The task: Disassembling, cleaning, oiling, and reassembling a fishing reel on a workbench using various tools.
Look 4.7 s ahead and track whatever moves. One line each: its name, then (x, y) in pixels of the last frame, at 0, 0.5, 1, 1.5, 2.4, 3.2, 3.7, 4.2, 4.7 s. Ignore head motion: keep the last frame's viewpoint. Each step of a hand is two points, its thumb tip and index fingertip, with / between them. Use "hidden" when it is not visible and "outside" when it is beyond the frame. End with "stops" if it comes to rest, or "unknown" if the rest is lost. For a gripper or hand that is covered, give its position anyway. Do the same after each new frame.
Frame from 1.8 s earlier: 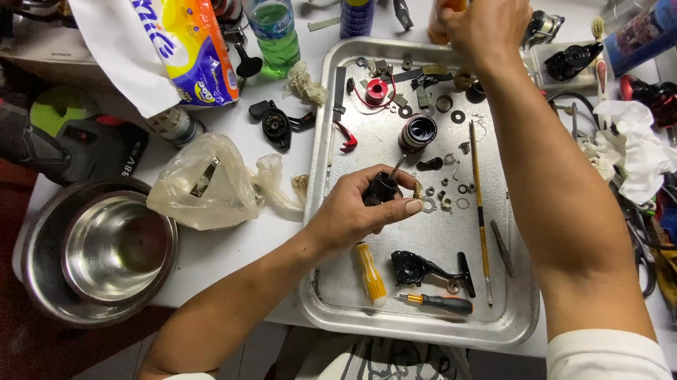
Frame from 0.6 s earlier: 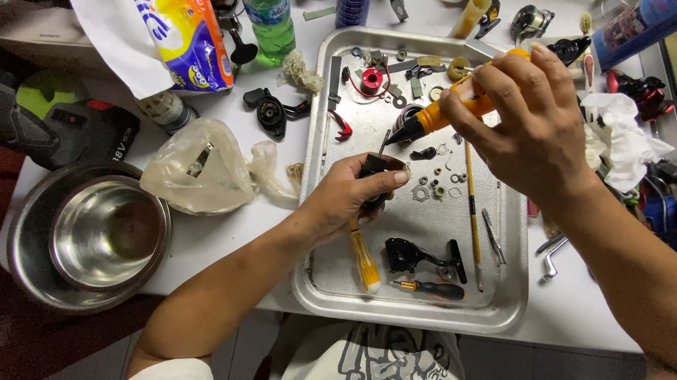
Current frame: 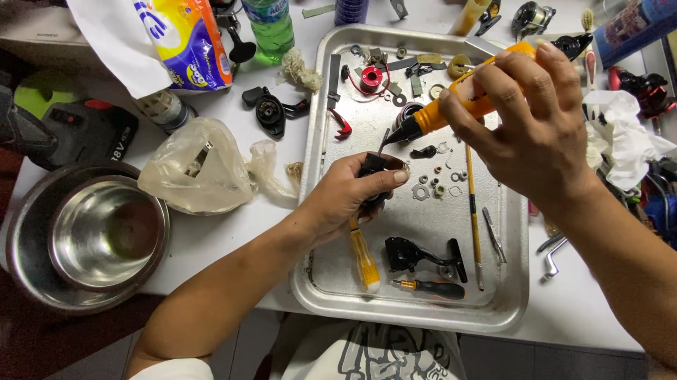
orange oil bottle with black nozzle: (465, 99) (503, 38) (425, 8) (426, 6) (437, 24) stops
black reel body with gear and shaft: (371, 173) (372, 175) (372, 173) (373, 174) (386, 183) (392, 198) (395, 212) stops
small brass pinion gear: (407, 168) (409, 170) (408, 172) (406, 170) (431, 166) (439, 168) (445, 187) (433, 197) (428, 193)
left hand: (403, 175)/(398, 172) (407, 181)/(402, 173) (407, 182)/(402, 175) (403, 180)/(403, 171) (415, 199)/(420, 178) (419, 213)/(423, 197) (421, 239)/(422, 203) (423, 237)/(422, 202) (424, 237)/(419, 194)
right hand: (466, 87)/(449, 90) (495, 53)/(506, 14) outside (424, 8)/(444, 14) (438, 169)/(437, 157) (456, 168)/(457, 154) (468, 187)/(455, 175) (449, 194)/(439, 190) (445, 194)/(435, 184)

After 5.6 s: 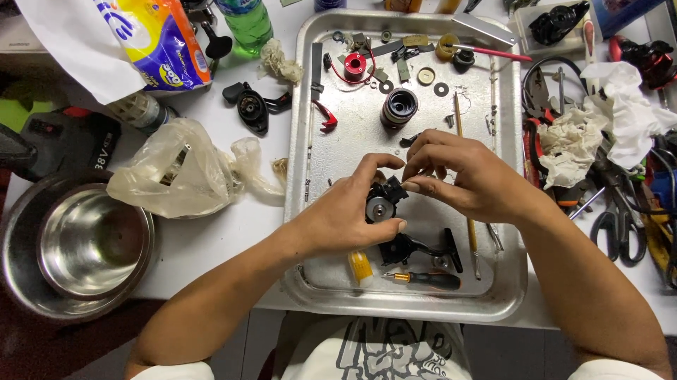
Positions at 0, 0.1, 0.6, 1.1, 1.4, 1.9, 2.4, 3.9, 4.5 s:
black reel body with gear and shaft: (384, 201) (384, 200) (387, 202) (391, 199) (391, 198) (392, 199) (392, 198) (409, 205) (400, 188)
white tissue: (626, 109) (626, 109) (626, 109) (626, 109) (626, 109) (626, 109) (626, 109) (626, 109) (648, 81)
left hand: (402, 220)/(403, 159) (400, 218)/(402, 159) (388, 218)/(403, 156) (386, 218)/(403, 159) (387, 210)/(403, 151) (386, 214)/(403, 157) (386, 212)/(402, 156) (388, 215)/(410, 148) (395, 203)/(411, 163)
right hand: (405, 180)/(404, 177) (406, 181)/(405, 172) (407, 182)/(405, 177) (410, 182)/(409, 179) (412, 180)/(409, 175) (412, 181)/(410, 176) (415, 180)/(414, 175) (433, 185)/(426, 178) (592, 52)/(611, 50)

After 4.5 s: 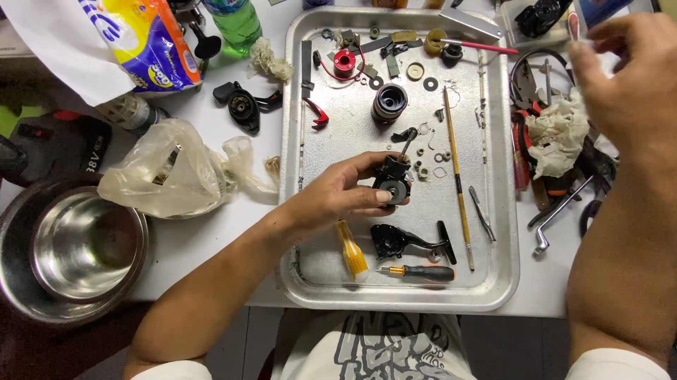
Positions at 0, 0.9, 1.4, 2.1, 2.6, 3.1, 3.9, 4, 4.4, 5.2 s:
black reel body with gear and shaft: (391, 183) (389, 176) (386, 169) (382, 170) (383, 172) (381, 181) stops
white tissue: (631, 69) (652, 42) (576, 45) (473, 122) (475, 123) (522, 101) (599, 96) (624, 111) stops
left hand: (386, 198)/(402, 157) (387, 185)/(401, 150) (377, 176)/(391, 147) (373, 171)/(392, 147) (377, 166)/(393, 153) (379, 165)/(388, 158) (372, 189)/(391, 155) (371, 192)/(386, 153) (377, 170)/(387, 154) (383, 190)/(391, 158)
right hand: (575, 45)/(593, 42) (634, 52)/(651, 59) (573, 54)/(582, 30) (489, 136)/(488, 121) (486, 131)/(493, 101) (529, 91)/(536, 96) (575, 81)/(616, 55) (552, 78)/(581, 60) (407, 204)/(411, 172) (406, 212)/(410, 168)

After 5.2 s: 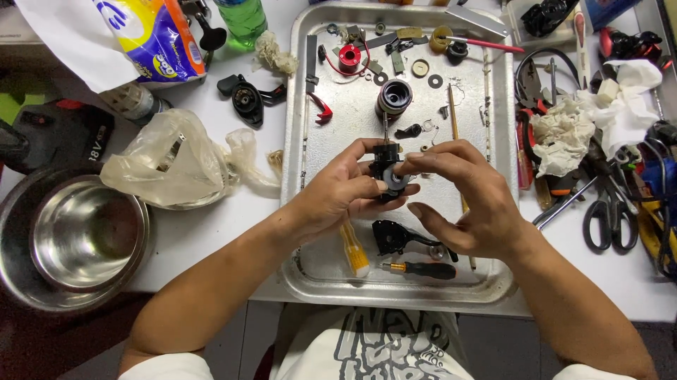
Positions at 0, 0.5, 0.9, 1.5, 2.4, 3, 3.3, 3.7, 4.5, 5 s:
white tissue: (630, 103) (630, 103) (630, 103) (630, 103) (630, 103) (630, 103) (630, 103) (630, 103) (624, 107) (647, 98)
left hand: (387, 184)/(395, 152) (385, 187)/(396, 153) (388, 187)/(396, 153) (383, 189)/(397, 154) (383, 186)/(394, 151) (386, 187)/(398, 155) (387, 186)/(398, 154) (382, 185)/(395, 151) (384, 169)/(393, 145) (381, 162)/(392, 142)
right hand: (410, 206)/(415, 160) (413, 204)/(415, 158) (410, 209)/(411, 165) (421, 198)/(422, 157) (426, 197)/(422, 159) (422, 198)/(416, 166) (427, 198)/(421, 168) (432, 189)/(430, 158) (638, 100)/(657, 99) (621, 90)/outside

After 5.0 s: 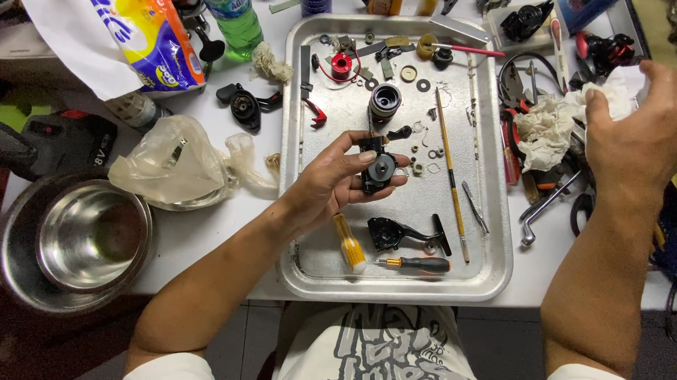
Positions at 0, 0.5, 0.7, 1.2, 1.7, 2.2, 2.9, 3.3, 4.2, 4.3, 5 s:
black reel body with gear and shaft: (378, 166) (371, 158) (372, 158) (374, 164) (387, 180) (389, 184) (381, 173) (382, 171) (390, 176) stops
black reel side cover with foot: (399, 233) (397, 231) (397, 233) (409, 204) (407, 194) (413, 194) (412, 175) (417, 171) (426, 174) (428, 179) (422, 170)
white tissue: (616, 93) (610, 114) stops
left hand: (372, 157)/(383, 139) (357, 132)/(378, 135) (355, 131)/(380, 131) (361, 137)/(382, 140) (387, 172)/(399, 159) (399, 206)/(407, 170) (391, 185)/(394, 158) (393, 185)/(399, 155) (398, 196)/(401, 149) (399, 196)/(402, 154) (404, 199)/(405, 161)
right hand: (595, 88)/(646, 64) (408, 248)/(430, 234) (410, 245)/(420, 232) (430, 213)/(425, 204) (425, 189)/(430, 203) (423, 185)/(428, 190) (426, 166)/(442, 121) (400, 190)/(407, 213) (415, 186)/(410, 167) (415, 187)/(411, 166) (411, 196)/(402, 188)

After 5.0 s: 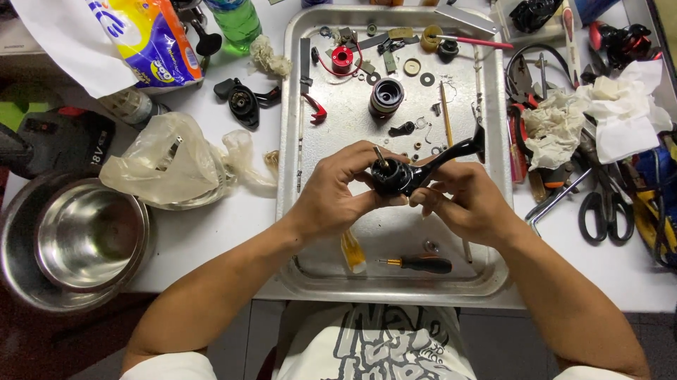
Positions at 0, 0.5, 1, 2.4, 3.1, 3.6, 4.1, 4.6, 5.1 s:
black reel body with gear and shaft: (389, 177) (389, 169) (391, 174) (389, 179) (390, 180) (389, 180) (389, 176) (375, 152) (387, 180)
black reel side cover with foot: (424, 170) (419, 166) (431, 161) (402, 213) (404, 217) (403, 217) (415, 200) (404, 164) (422, 178)
left hand: (405, 199)/(406, 160) (393, 175)/(397, 167) (402, 191)/(403, 144) (405, 197)/(406, 161) (403, 198)/(407, 163) (405, 195)/(406, 161) (403, 193)/(402, 155) (374, 149)/(372, 140) (400, 187)/(406, 165)
right hand: (413, 195)/(404, 187) (421, 183)/(409, 195) (425, 179)/(448, 116) (428, 181)/(425, 176) (429, 183)/(425, 178) (427, 183)/(422, 177) (445, 175)/(452, 139) (451, 158)/(445, 127) (497, 139)/(436, 119)

